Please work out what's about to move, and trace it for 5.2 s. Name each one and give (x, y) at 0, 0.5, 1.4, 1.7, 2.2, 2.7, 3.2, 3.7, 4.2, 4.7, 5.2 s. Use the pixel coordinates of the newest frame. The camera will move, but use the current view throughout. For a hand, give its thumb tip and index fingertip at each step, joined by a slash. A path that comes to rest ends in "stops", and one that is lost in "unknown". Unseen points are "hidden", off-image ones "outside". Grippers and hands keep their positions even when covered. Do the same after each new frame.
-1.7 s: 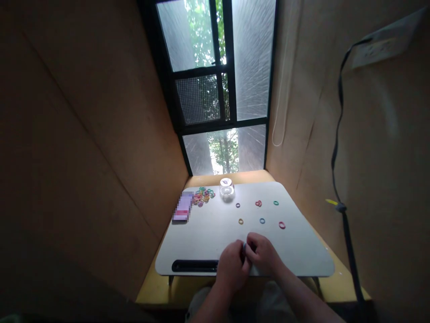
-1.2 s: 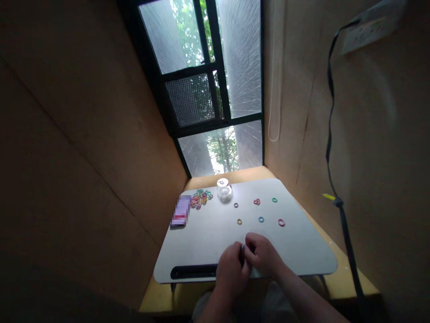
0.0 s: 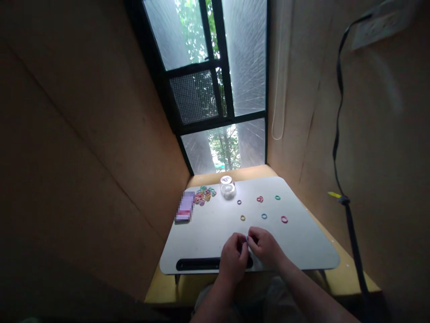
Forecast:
left hand: (244, 243)/(246, 243) (245, 244)/(248, 242) (244, 245)/(247, 246) (244, 246)/(246, 248) (245, 247)/(246, 250) (247, 251)/(247, 254) (248, 249)/(248, 252) (247, 249)/(247, 252) (248, 249)/(247, 253) stops

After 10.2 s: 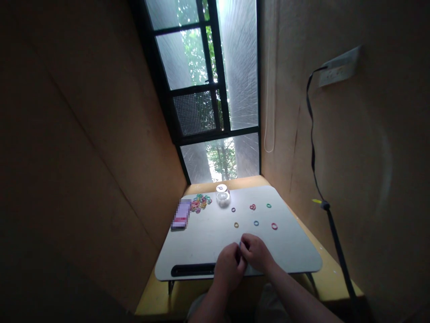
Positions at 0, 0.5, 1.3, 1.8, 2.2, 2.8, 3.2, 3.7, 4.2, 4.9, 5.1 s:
small purple hair tie: (240, 245) (240, 247) (240, 243) (239, 247) (241, 249) (241, 247) (242, 249) (243, 256) (245, 264) (240, 248) (239, 246)
left hand: (241, 254)/(240, 258) (242, 256)/(241, 260) (240, 256)/(240, 258) (241, 257)/(241, 260) (243, 259)/(243, 262) (243, 258)/(243, 261) (243, 259)/(243, 263) (244, 267)/(243, 270) (245, 279)/(246, 279) (244, 261)/(242, 262) (244, 255)/(242, 256)
right hand: (243, 244)/(246, 249) (243, 246)/(247, 252) (241, 243)/(244, 250) (243, 246)/(245, 252) (244, 248)/(246, 253) (244, 247)/(247, 253) (244, 249)/(247, 255) (245, 255)/(249, 261) (247, 264)/(250, 272) (243, 249)/(247, 256) (242, 244)/(245, 250)

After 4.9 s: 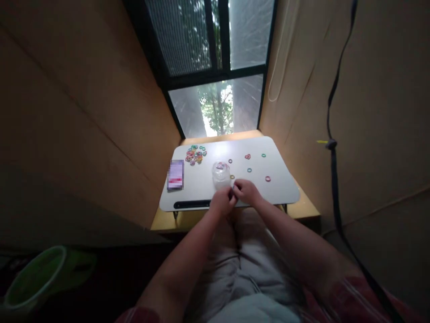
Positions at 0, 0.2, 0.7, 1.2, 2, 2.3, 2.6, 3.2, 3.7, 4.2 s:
small purple hair tie: (232, 188) (232, 186) (232, 184) (233, 183) (232, 181) (238, 178) (249, 170) (241, 171) (235, 177) (233, 178)
small clear jar: (221, 175) (221, 175) (221, 175) (221, 175) (214, 161) (219, 150) (225, 151) stops
left hand: (235, 196)/(234, 197) (236, 192)/(234, 193) (234, 193)/(233, 193) (229, 188)/(228, 189) (222, 165)/(212, 149) (226, 150)/(216, 136) (232, 151)/(223, 138) (226, 152)/(224, 149) (234, 177)/(235, 178) (231, 177)/(232, 181)
right hand: (235, 188)/(238, 193) (235, 184)/(237, 188) (234, 184)/(236, 188) (234, 182)/(237, 187) (234, 182)/(235, 186) (239, 178)/(239, 182) (249, 170)/(249, 175) (241, 172)/(239, 176) (235, 176)/(238, 181) (235, 177)/(236, 179)

